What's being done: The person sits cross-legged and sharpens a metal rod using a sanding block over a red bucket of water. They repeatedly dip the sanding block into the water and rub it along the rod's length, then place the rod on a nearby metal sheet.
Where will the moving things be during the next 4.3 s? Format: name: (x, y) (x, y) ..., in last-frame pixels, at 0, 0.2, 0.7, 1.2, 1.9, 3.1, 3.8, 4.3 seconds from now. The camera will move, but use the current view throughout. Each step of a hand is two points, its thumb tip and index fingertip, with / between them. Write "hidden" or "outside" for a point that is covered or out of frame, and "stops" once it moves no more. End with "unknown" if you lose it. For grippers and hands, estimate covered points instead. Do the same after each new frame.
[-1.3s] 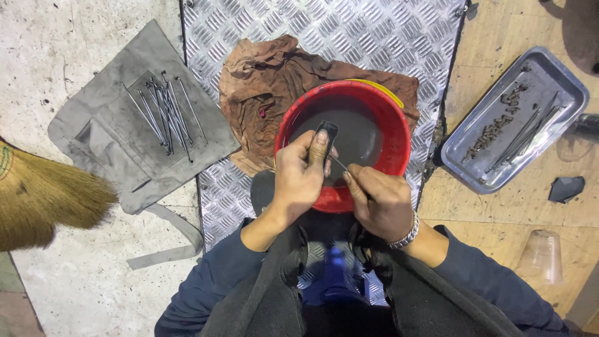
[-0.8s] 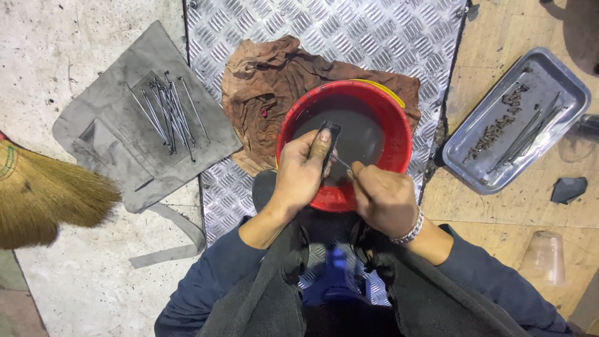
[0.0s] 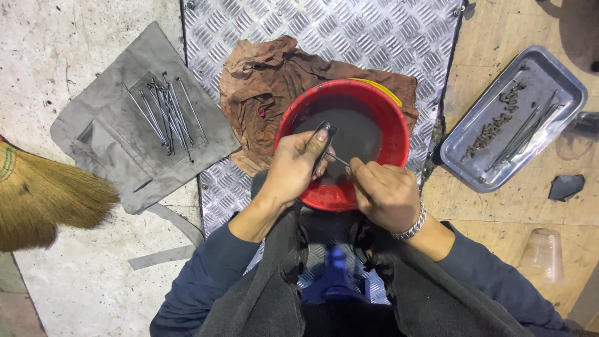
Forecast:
black sanding block: (324, 140) (333, 151) (339, 153) (331, 145) (323, 156) (230, 107) hidden hidden
thin metal rod: (345, 164) (344, 163) (346, 167) (344, 164) (345, 166) (368, 160) (378, 148) (357, 153)
left hand: (323, 130)/(333, 157) (340, 144)/(335, 148) (338, 148)/(335, 154) (330, 137)/(330, 161) (343, 153)/(337, 143) (229, 105)/(217, 90) (248, 124)/(245, 108) (249, 120)/(247, 113)
right hand: (356, 170)/(352, 172) (348, 166)/(345, 166) (352, 169)/(347, 182) (346, 165)/(343, 170) (344, 165)/(340, 171) (371, 150)/(364, 138) (384, 150)/(388, 145) (369, 149)/(367, 152)

